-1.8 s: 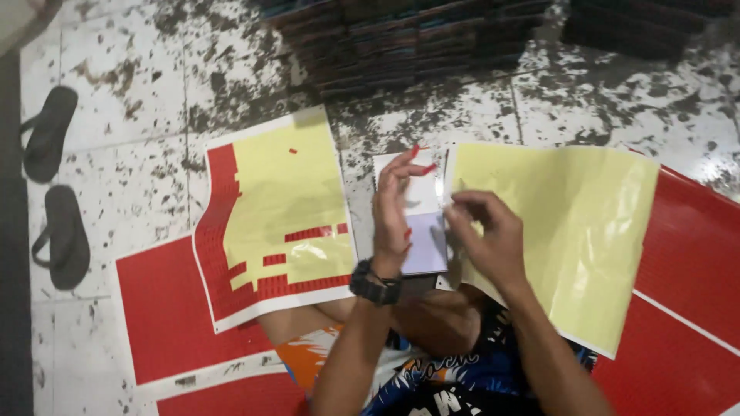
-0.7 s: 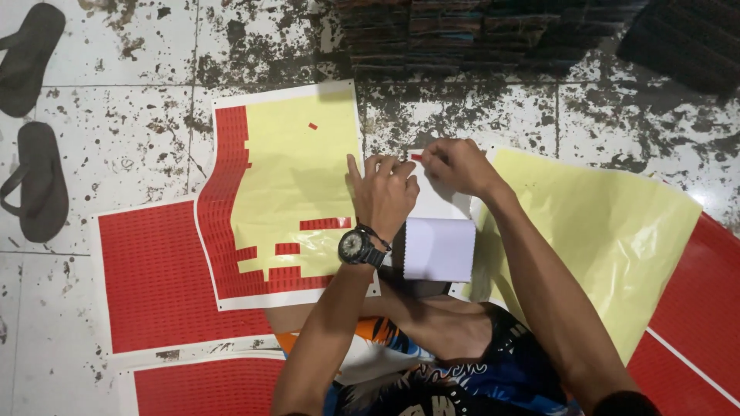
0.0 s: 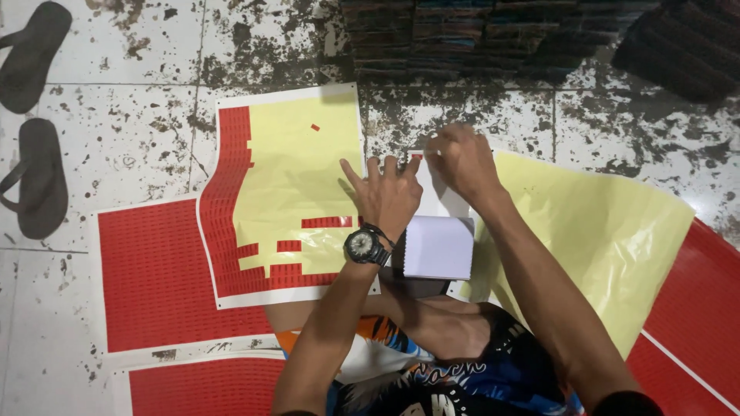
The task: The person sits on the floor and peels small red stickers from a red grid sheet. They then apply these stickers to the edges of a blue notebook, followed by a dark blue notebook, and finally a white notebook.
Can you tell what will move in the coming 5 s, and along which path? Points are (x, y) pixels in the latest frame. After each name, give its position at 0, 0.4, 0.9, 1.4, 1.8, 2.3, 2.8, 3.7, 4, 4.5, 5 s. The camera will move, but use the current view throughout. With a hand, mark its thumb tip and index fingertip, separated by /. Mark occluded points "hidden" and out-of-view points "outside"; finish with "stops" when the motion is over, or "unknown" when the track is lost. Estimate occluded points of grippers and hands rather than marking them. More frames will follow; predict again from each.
small red sticker: hidden hidden hidden hidden hidden (389, 160) (413, 173) (420, 157) (417, 157) hidden hidden
left hand: (404, 178)/(416, 164) (395, 175)/(396, 142) (401, 177)/(406, 142) (408, 174)/(408, 166) (403, 172)/(412, 163) (381, 165)/(379, 134) (394, 169)/(394, 135) (412, 169)/(411, 160) (410, 174)/(409, 166) (410, 178)/(414, 165) (387, 161)/(385, 136)
right hand: (433, 154)/(429, 146) (437, 155)/(438, 161) (427, 172)/(425, 168) (425, 159)/(425, 161) (432, 159)/(430, 143) (429, 167)/(434, 173) (424, 178)/(422, 173) (433, 160)/(431, 161) (428, 157)/(426, 161) (432, 158)/(430, 141) (432, 172)/(436, 176)

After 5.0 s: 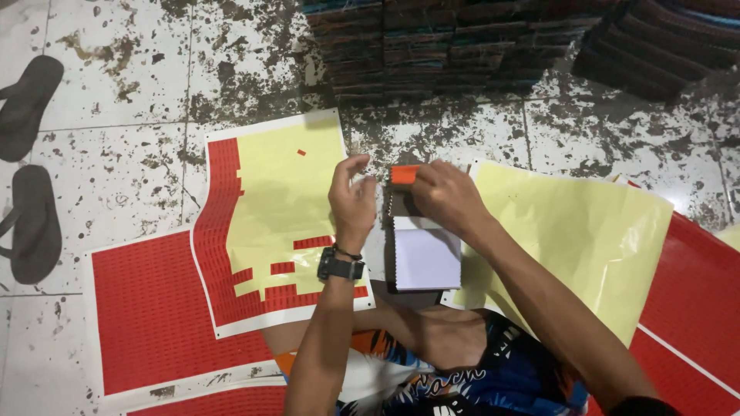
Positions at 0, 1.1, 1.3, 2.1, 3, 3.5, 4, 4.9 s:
small red sticker: hidden hidden hidden hidden (382, 211) (401, 208) (399, 176) hidden
left hand: (369, 180)/(366, 157) (389, 182)/(386, 159) (389, 184)/(389, 171) (399, 197)/(400, 181) (382, 165)/(385, 151) (390, 153)/(403, 144) (395, 193)/(394, 187) (395, 195)/(397, 180)
right hand: (415, 187)/(419, 190) (411, 189)/(407, 186) (410, 181)/(408, 182) (406, 177)/(421, 166) (416, 209)/(409, 197) (403, 209)/(402, 208) (403, 176)/(404, 181) (414, 180)/(416, 174)

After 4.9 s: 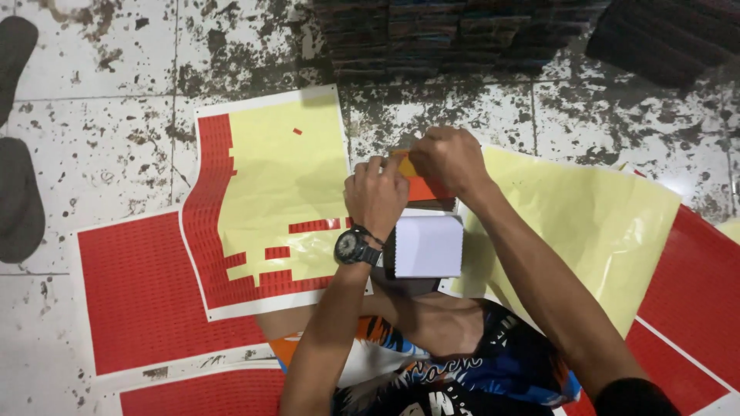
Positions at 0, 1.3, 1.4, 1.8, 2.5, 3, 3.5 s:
small red sticker: hidden (401, 186) (403, 183) (405, 161) hidden hidden hidden
left hand: (397, 177)/(399, 162) (391, 121)/(401, 118) (388, 128)/(395, 123) (399, 178)/(396, 172) (397, 178)/(398, 164) (386, 171)/(381, 156) (390, 162)/(409, 170)
right hand: (416, 162)/(418, 155) (406, 188)/(405, 186) (412, 188)/(409, 187) (416, 164)/(413, 165) (407, 166)/(414, 164) (420, 158)/(425, 158) (425, 213)/(418, 181)

